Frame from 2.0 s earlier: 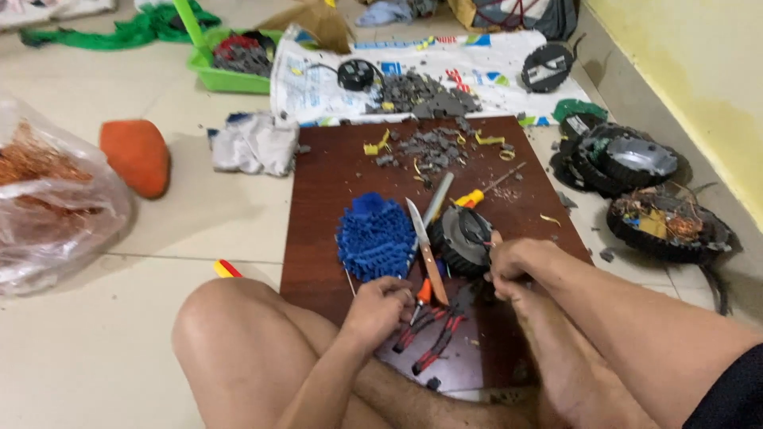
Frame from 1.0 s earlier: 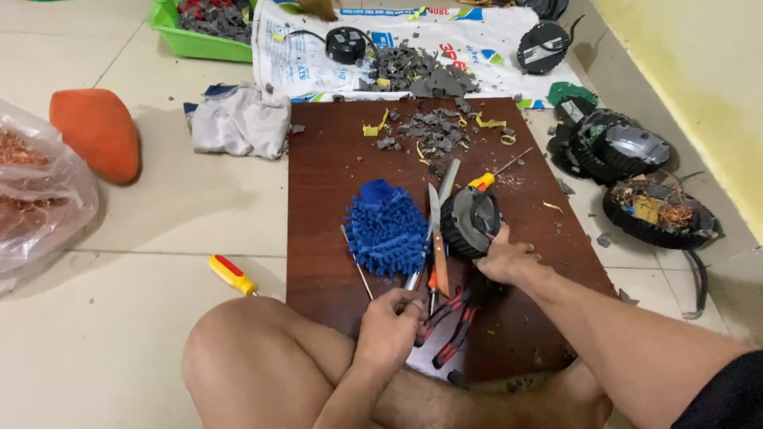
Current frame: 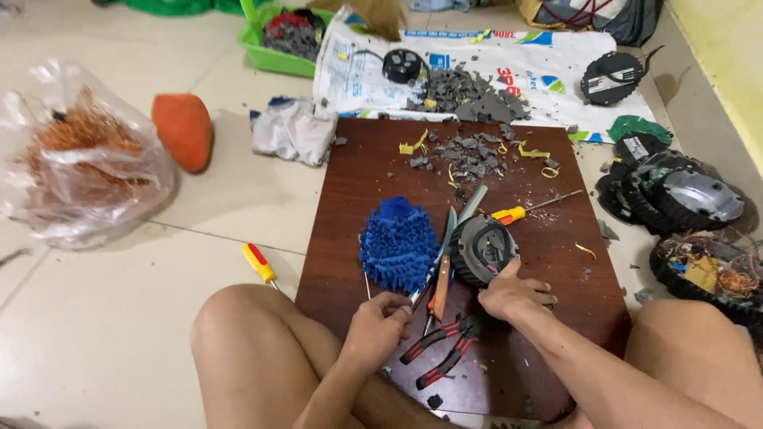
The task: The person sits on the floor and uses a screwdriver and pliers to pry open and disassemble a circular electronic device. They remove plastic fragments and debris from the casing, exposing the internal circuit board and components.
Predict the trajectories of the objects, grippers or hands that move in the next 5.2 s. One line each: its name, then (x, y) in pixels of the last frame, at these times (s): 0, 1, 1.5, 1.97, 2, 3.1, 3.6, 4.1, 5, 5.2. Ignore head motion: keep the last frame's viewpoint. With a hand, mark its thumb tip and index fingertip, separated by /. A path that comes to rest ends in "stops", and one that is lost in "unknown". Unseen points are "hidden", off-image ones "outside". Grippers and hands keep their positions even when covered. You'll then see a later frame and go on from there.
round black and grey electronic device: (483, 250) (492, 252) (492, 252) (492, 252) (492, 252) (487, 251) (430, 242) (352, 248) stops
blue microfiber mitt: (398, 245) (398, 245) (398, 245) (398, 245) (398, 245) (399, 277) (387, 319) (393, 325) (402, 330) (404, 330)
long yellow and red screwdriver: (510, 216) (510, 216) (510, 216) (510, 216) (510, 216) (510, 216) (510, 216) (510, 216) (476, 237) (411, 233)
left hand: (406, 308)/(410, 307) (431, 366)/(426, 362) (432, 362)/(428, 358) (431, 367)/(429, 362) (431, 368)/(429, 363) (411, 276)/(387, 252) (378, 301)/(362, 287) (384, 305)/(370, 287) (397, 298)/(380, 279) (405, 307)/(387, 287)
right hand: (481, 291)/(522, 255) (568, 304)/(598, 316) (632, 320)/(653, 325) (556, 278)/(588, 285) (552, 268)/(581, 267) (498, 255)/(510, 267) (433, 249)/(437, 257) (400, 248)/(418, 243) (479, 221)/(496, 207) (413, 222)/(420, 199)

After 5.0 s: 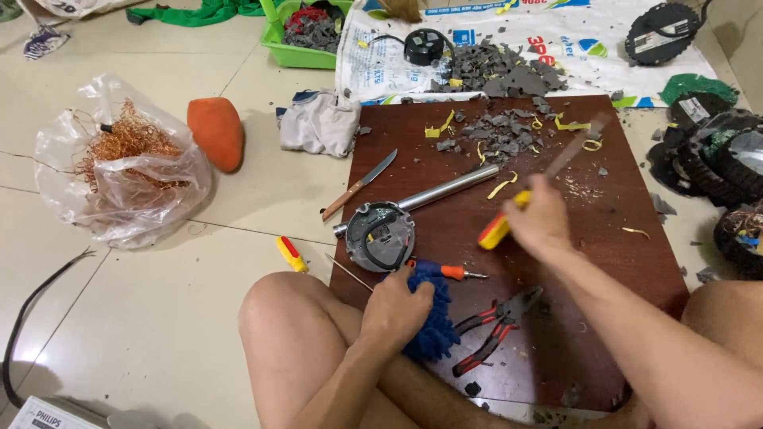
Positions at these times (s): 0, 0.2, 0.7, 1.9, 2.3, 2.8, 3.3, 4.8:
blue microfiber mitt: (433, 317) (434, 319) (608, 297) (529, 269) (461, 344) (514, 290) (573, 196) (589, 230)
long yellow and red screwdriver: (505, 219) (435, 218) (442, 205) stops
red and black pliers: (497, 324) (497, 324) (453, 336) (445, 279) (419, 260) (438, 267) (469, 287) (478, 288)
left hand: (423, 284)/(407, 267) (431, 293)/(413, 274) (564, 290)/(551, 257) (458, 308)/(410, 289) (435, 280)/(406, 286) (460, 305)/(413, 290) (467, 338)/(437, 303) (454, 313)/(442, 280)
right hand: (508, 203)/(527, 187) (438, 208)/(444, 184) (630, 270)/(628, 274) (552, 306)/(526, 278) (503, 365)/(475, 347) (553, 330)/(522, 292) (581, 244)/(581, 199) (572, 375)/(587, 297)

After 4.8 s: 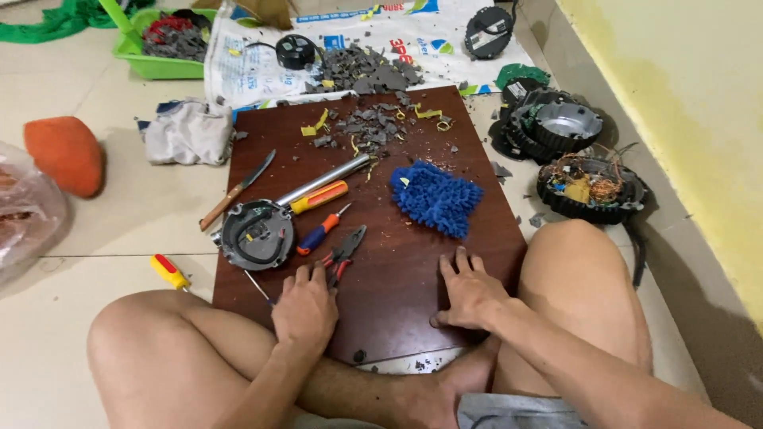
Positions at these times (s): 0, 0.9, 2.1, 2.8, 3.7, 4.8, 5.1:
round black and grey electronic device: (258, 235) (258, 235) (261, 237) (425, 268) (441, 259) (430, 268) (424, 266)
screwdriver with dark purple handle: (261, 291) (261, 291) (261, 291) (271, 303) (381, 315) (373, 288) (376, 288)
left hand: (332, 294)/(318, 266) (340, 299)/(320, 267) (244, 258)/(248, 258) (349, 288)/(318, 279) (380, 327)/(381, 302) (357, 299)/(367, 292) (352, 298)/(368, 288)
right hand: (436, 325)/(444, 256) (437, 328)/(444, 255) (430, 323)/(445, 257) (427, 255)/(438, 239) (448, 265)/(468, 223) (433, 277)/(437, 225) (429, 272)/(428, 226)

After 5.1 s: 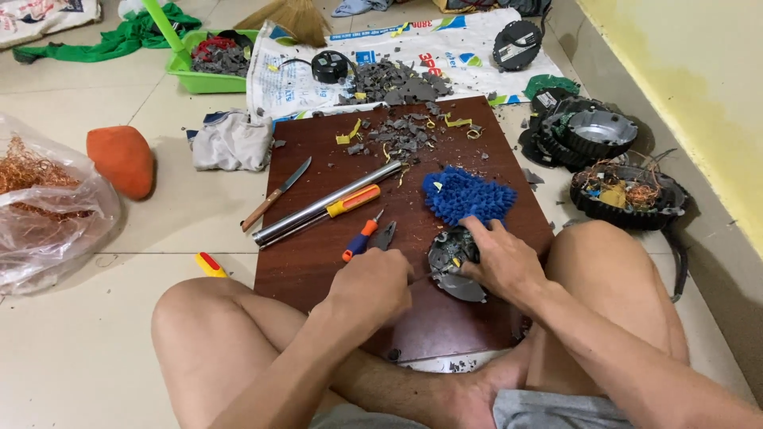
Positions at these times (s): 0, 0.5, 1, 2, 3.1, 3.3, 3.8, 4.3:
round black and grey electronic device: (458, 263) (475, 254) (477, 260) (471, 273) (468, 275) (475, 276) (482, 270) (475, 267)
screwdriver with dark purple handle: (415, 280) (415, 294) (416, 307) (436, 297) (425, 313) (428, 310) (440, 300) (431, 317)
left hand: (394, 288)/(408, 280) (430, 320)/(431, 308) (417, 328)/(420, 297) (430, 302)/(432, 303) (419, 342)/(422, 326) (411, 338)/(422, 327) (413, 338)/(431, 304) (422, 346)/(426, 325)
right hand: (465, 269)/(464, 224) (484, 258)/(474, 215) (474, 259)/(510, 231) (470, 283)/(493, 241) (461, 282)/(479, 253) (467, 281)/(482, 251) (478, 275)/(493, 249) (476, 278)/(491, 234)

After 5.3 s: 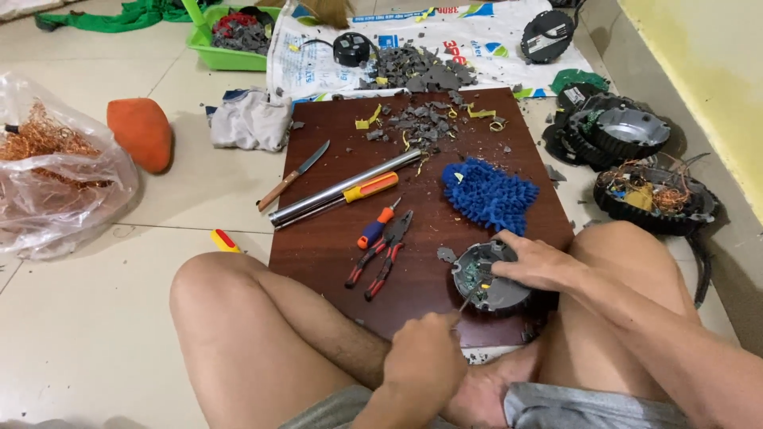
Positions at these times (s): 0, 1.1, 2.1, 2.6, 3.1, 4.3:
round black and grey electronic device: (490, 276) (487, 274) (489, 266) (486, 269) (493, 259) (488, 257)
screwdriver with dark purple handle: (459, 311) (467, 297) (459, 290) (449, 287) (457, 291) (467, 276)
left hand: (451, 336)/(457, 319) (460, 331)/(458, 321) (454, 306)/(455, 291) (438, 305)/(444, 294) (451, 315)/(454, 300) (464, 310)/(462, 302)
right hand: (495, 269)/(496, 240) (493, 264)/(513, 237) (497, 258)/(522, 238) (494, 261)/(513, 241) (501, 254)/(527, 227) (496, 252)/(525, 226)

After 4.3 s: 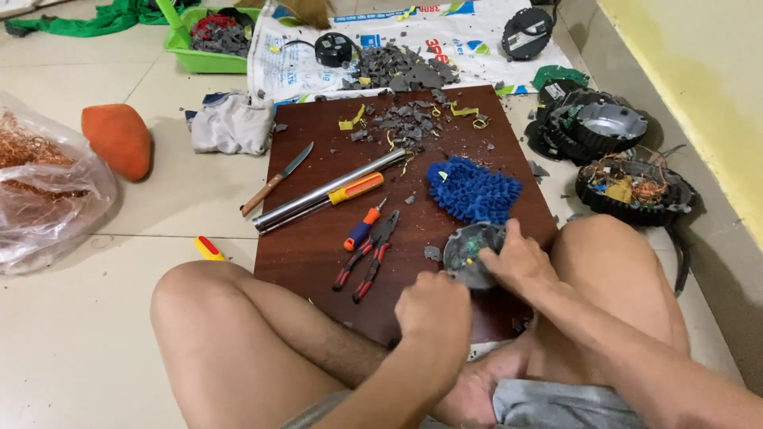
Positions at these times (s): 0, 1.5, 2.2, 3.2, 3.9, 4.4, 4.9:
round black and grey electronic device: (475, 255) (456, 254) (461, 248) (482, 240) (462, 253) (479, 247) (478, 250)
screwdriver with dark purple handle: (453, 275) (434, 286) hidden (443, 282) (438, 282) (435, 283) (445, 289)
left hand: (452, 310)/(449, 302) (417, 314)/(413, 310) (445, 301)/(440, 300) (436, 317)/(435, 299) (426, 306)/(423, 299) (438, 295)/(434, 276) (436, 311)/(435, 301)
right hand: (482, 250)/(510, 223) (465, 253)/(471, 209) (470, 249)/(479, 208) (489, 238)/(509, 209) (471, 250)/(491, 212) (482, 247)/(518, 222) (486, 248)/(516, 231)

